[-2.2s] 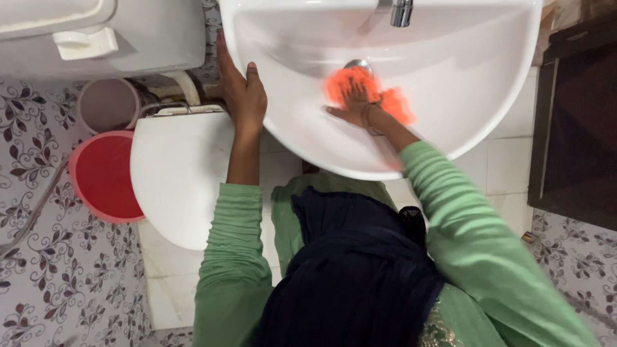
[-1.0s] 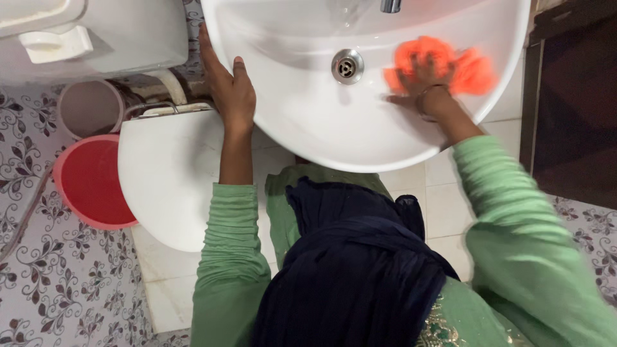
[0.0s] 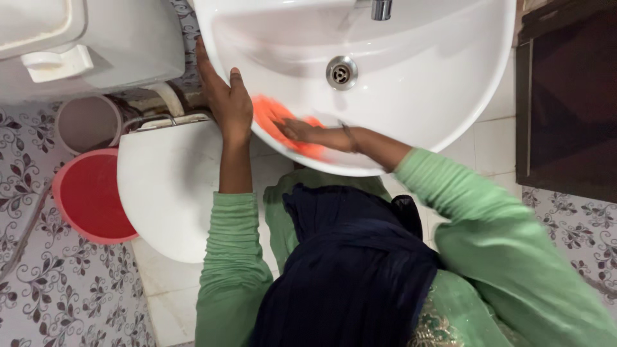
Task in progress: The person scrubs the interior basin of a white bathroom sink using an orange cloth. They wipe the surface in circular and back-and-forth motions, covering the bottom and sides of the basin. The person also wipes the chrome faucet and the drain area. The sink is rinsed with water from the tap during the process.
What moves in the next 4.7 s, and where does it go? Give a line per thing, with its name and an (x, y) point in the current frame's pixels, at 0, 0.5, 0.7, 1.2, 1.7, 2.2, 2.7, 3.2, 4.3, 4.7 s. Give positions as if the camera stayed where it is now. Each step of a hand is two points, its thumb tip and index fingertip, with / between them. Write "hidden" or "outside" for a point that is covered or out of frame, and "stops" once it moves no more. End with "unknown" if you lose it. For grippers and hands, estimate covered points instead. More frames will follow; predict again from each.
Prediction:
orange cloth: (285, 127) (339, 100) (322, 161) (318, 126) (366, 113) (453, 92) (339, 163) (393, 152) (309, 142) (444, 74)
right hand: (299, 136)/(290, 121) (310, 117)/(312, 96) (346, 154)/(320, 155) (312, 152)/(306, 135) (330, 140)/(324, 119) (436, 127)/(437, 121) (361, 182)/(332, 170) (407, 170)/(379, 161) (297, 176)/(288, 143) (409, 110)/(402, 88)

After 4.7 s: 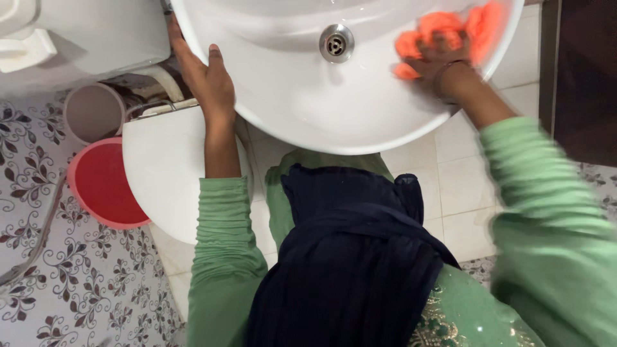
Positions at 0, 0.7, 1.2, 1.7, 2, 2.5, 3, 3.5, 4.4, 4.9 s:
orange cloth: (449, 37) (447, 67) (415, 50) (375, 54) (377, 55) (394, 26) (387, 16) (338, 56) (338, 66) (354, 43)
left hand: (212, 48)/(173, 17) (214, 45)/(171, 13) (359, 26)/(407, 37) (341, 18)/(395, 33) (332, 21)/(392, 33) (354, 26)/(371, 29) (340, 21)/(362, 21) (311, 26)/(365, 20) (322, 40)/(352, 28) (308, 24)/(377, 24)
right hand: (410, 80)/(403, 56) (457, 56)/(446, 57) (472, 16)/(447, 16) (368, 78)/(363, 41) (359, 78)/(363, 42) outside/(381, 10) outside/(374, 24) (329, 52)/(334, 45) (335, 67)/(329, 45) (330, 55)/(337, 44)

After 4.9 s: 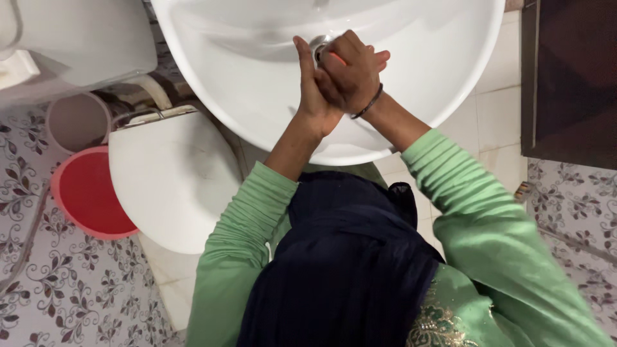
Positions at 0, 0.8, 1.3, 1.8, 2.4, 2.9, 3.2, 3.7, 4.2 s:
orange cloth: (336, 61) hidden hidden hidden (354, 48) (368, 57) (380, 79) (246, 89) (411, 13)
left hand: (291, 44)/(359, 42) (288, 46)/(333, 42) (272, 54)/(316, 43) (278, 43)/(325, 41) (319, 36)/(331, 31) (354, 54)/(347, 35) (267, 30)/(245, 9) (180, 45)/(130, 15) (182, 47)/(143, 16)
right hand: (314, 72)/(320, 62) (287, 59)/(299, 74) (274, 69)/(289, 76) (266, 65)/(279, 68) (401, 7)/outside (376, 74)/(379, 38) (386, 104)/(383, 82) (242, 113)/(236, 80) (393, 52)/(384, 25)

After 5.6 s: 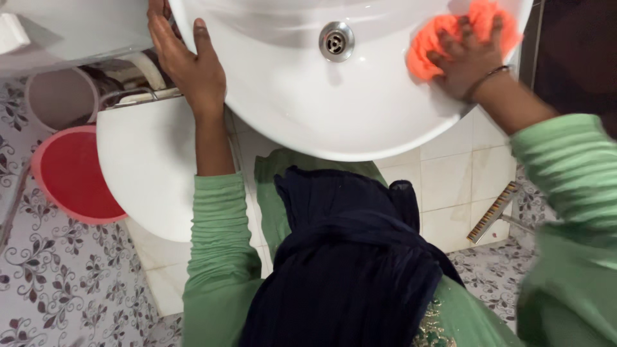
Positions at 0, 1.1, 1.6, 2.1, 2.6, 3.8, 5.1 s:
orange cloth: (461, 40) (400, 126) (366, 136) (299, 89) (374, 83) (216, 33) (417, 8)
left hand: (197, 27)/outside (259, 37)/outside (397, 140)/(395, 93) (328, 100)/(328, 72) (404, 86)/(400, 61) (237, 56)/(240, 24) (437, 31)/outside
right hand: (432, 80)/(430, 52) (405, 148)/(388, 137) (409, 129)/(424, 81) (449, 61)/(448, 54) (436, 60)/(437, 53) (445, 53)/(445, 48) (446, 43)/(451, 44)

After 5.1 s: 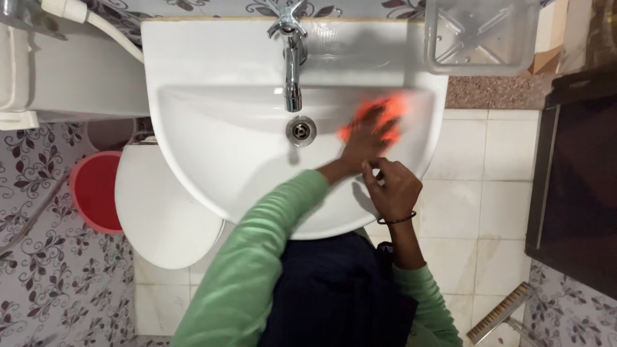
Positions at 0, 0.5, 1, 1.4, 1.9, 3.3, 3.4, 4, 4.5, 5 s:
orange cloth: (374, 120) (222, 134) (356, 122) (376, 158) (177, 98) (192, 99) (170, 87) (196, 58) (182, 55) (175, 49)
left hand: (392, 142)/(399, 116) (233, 159)/(254, 133) (373, 141)/(380, 116) (387, 184)/(396, 169) (190, 132)/(213, 114) (199, 120)/(201, 117) (191, 111)/(200, 105) (226, 72)/(216, 49) (218, 59)/(199, 33) (201, 57)/(174, 36)
right hand: (363, 165)/(369, 165) (374, 170)/(375, 171) (371, 165)/(375, 166) (383, 166)/(380, 167) (378, 163)/(377, 167) (384, 167)/(383, 171) (383, 168)/(381, 170) (379, 170)/(380, 174) (373, 172)/(377, 172) (372, 171)/(376, 171)

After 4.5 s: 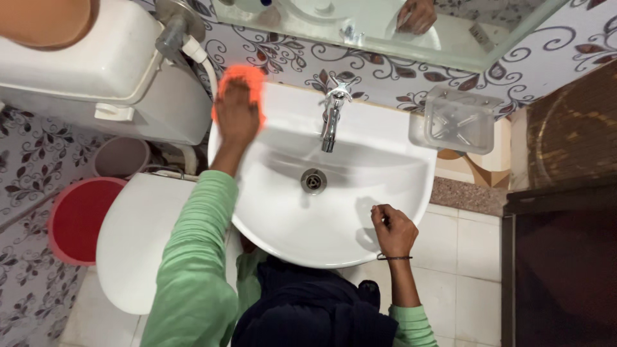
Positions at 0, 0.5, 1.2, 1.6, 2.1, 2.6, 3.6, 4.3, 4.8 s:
orange cloth: (240, 94) (236, 89) (350, 134) (355, 115) (406, 141) (422, 158) (365, 115) stops
left hand: (265, 103)/(258, 83) (253, 99)/(239, 81) (359, 151)/(355, 128) (379, 99)/(348, 85) (412, 152)/(415, 136) (432, 177)/(447, 159) (371, 134)/(374, 106) (376, 134)/(379, 107) (371, 136)/(378, 110)

